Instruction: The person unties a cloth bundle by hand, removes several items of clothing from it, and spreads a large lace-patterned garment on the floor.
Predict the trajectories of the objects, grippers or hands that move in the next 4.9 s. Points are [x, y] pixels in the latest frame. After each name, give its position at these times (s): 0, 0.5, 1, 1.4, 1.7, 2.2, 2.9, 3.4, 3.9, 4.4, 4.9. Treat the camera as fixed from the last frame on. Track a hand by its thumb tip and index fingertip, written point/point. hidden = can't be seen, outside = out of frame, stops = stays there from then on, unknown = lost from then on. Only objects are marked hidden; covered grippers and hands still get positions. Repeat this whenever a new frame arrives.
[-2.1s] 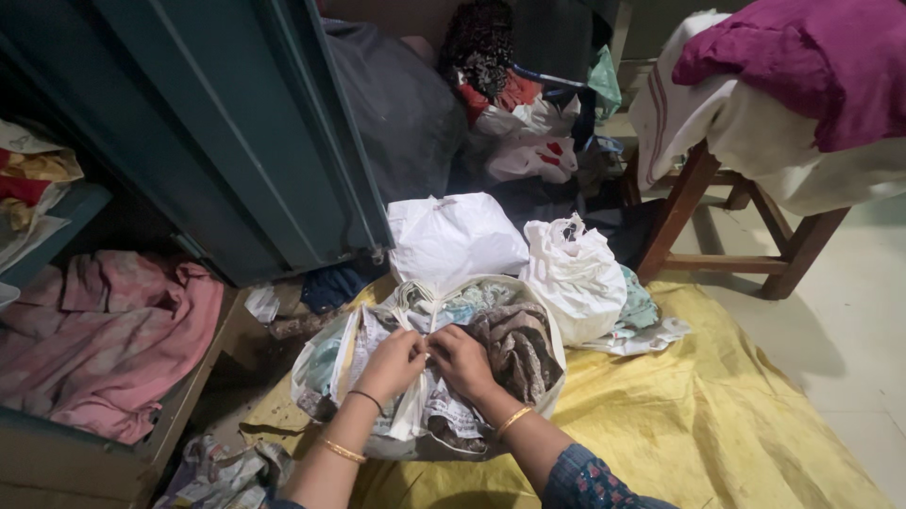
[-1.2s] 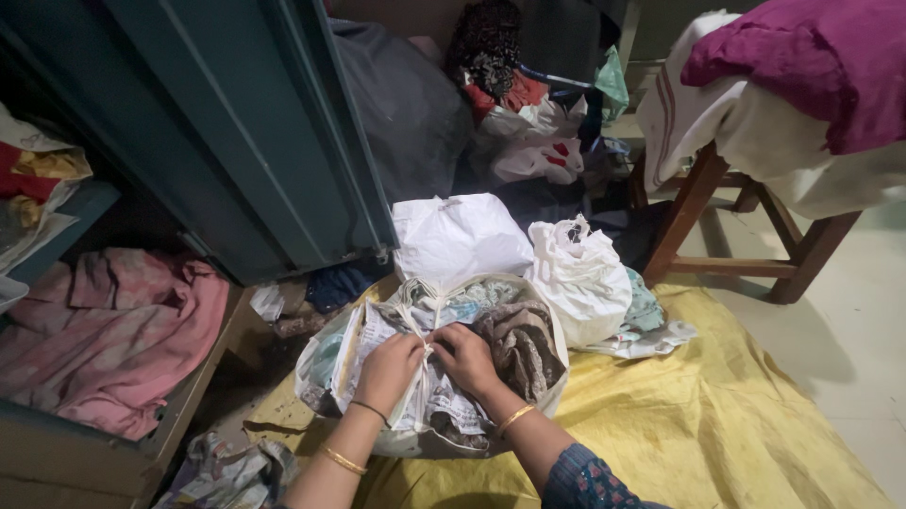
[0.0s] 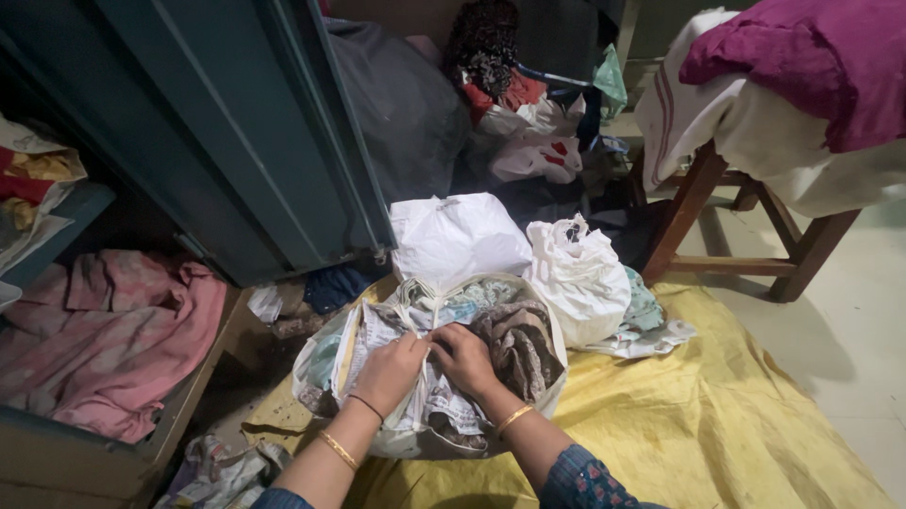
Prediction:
right hand: [432, 346]/[431, 338] [432, 347]/[433, 340] [434, 345]/[433, 338] [438, 345]/[435, 337] [437, 346]/[435, 339] [439, 345]/[437, 336] [441, 352]/[441, 338] [431, 361]/[432, 350] [435, 368]/[436, 356] [433, 370]/[433, 358] [427, 369]/[430, 355]

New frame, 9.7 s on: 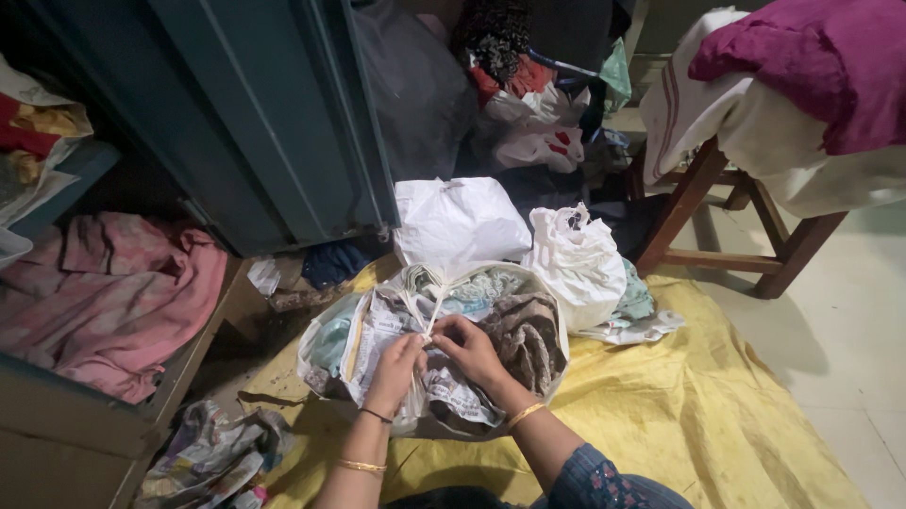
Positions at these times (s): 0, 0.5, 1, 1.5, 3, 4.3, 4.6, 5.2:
left hand: [418, 339]/[431, 345] [427, 344]/[433, 351] [402, 329]/[403, 328] [431, 311]/[426, 329] [425, 334]/[434, 317] [423, 336]/[419, 326] [424, 336]/[419, 322] [421, 345]/[421, 331]
right hand: [435, 339]/[435, 326] [436, 336]/[433, 326] [433, 338]/[434, 330] [421, 353]/[423, 349] [445, 336]/[438, 350] [433, 330]/[428, 333] [442, 332]/[430, 323] [428, 342]/[418, 330]

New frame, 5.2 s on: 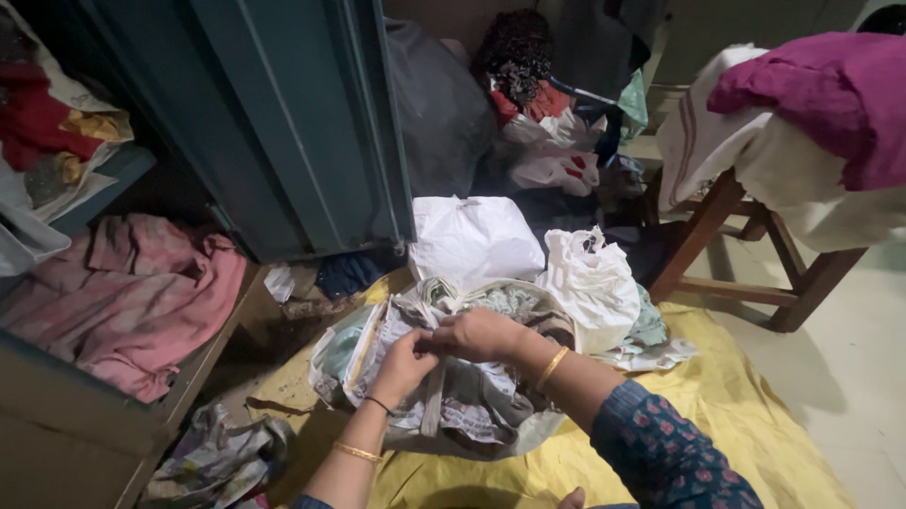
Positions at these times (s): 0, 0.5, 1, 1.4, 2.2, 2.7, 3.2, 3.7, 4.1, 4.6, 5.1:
left hand: [434, 357]/[435, 343] [432, 352]/[430, 338] [435, 349]/[427, 342] [434, 354]/[427, 343] [402, 336]/[400, 334] [434, 350]/[432, 334] [432, 357]/[429, 340] [432, 359]/[428, 336] [435, 351]/[434, 333] [438, 348]/[434, 338] [437, 354]/[437, 342]
right hand: [442, 354]/[433, 341] [440, 356]/[441, 335] [442, 355]/[442, 334] [441, 351]/[438, 338] [453, 344]/[451, 331] [443, 353]/[443, 332] [440, 359]/[439, 337] [447, 349]/[442, 336] [448, 350]/[446, 333] [449, 349]/[447, 336] [448, 357]/[447, 345]

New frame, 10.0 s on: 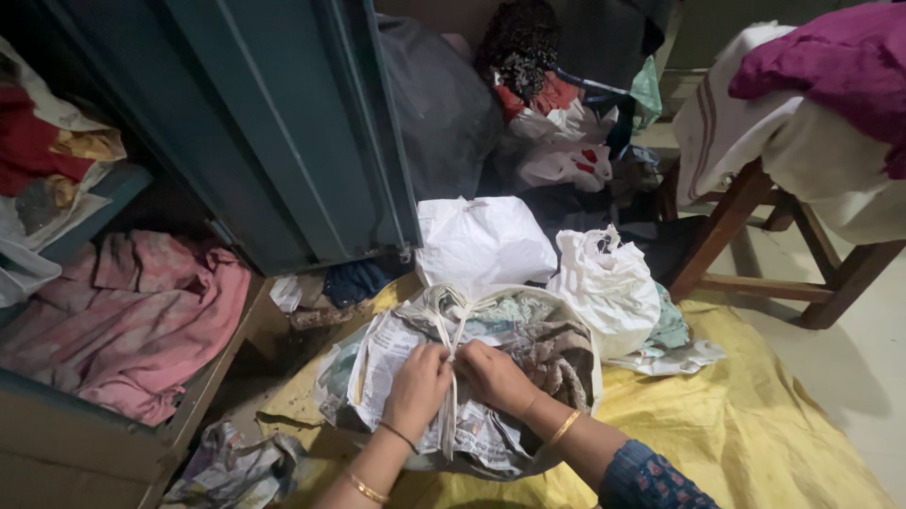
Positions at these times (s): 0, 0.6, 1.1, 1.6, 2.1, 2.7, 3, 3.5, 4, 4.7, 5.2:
white cloth bag of clothes with tie straps: [459, 382] [460, 383] [461, 385] [459, 381] [464, 385] [462, 396] [463, 393] [451, 397] [461, 396] [454, 363] [456, 376]
crumpled newspaper sheet: [437, 392] [437, 392] [437, 392] [437, 392] [437, 392] [437, 392] [437, 392] [427, 398] [536, 277] [785, 470] [785, 470]
left hand: [447, 364]/[445, 353] [447, 365]/[445, 358] [444, 370]/[440, 360] [437, 361]/[433, 349] [417, 333]/[422, 335] [443, 358]/[427, 331] [440, 405]/[453, 396] [381, 401]/[355, 370] [402, 386]/[377, 360] [449, 394]/[433, 355] [407, 438]/[402, 425]
right hand: [459, 370]/[463, 359] [460, 371]/[462, 358] [456, 377]/[459, 366] [456, 373]/[449, 351] [474, 334]/[476, 331] [493, 311]/[503, 269] [479, 339]/[469, 324] [473, 367]/[462, 319] [615, 270]/[615, 259] [736, 334]/[746, 307] [470, 417]/[438, 352]

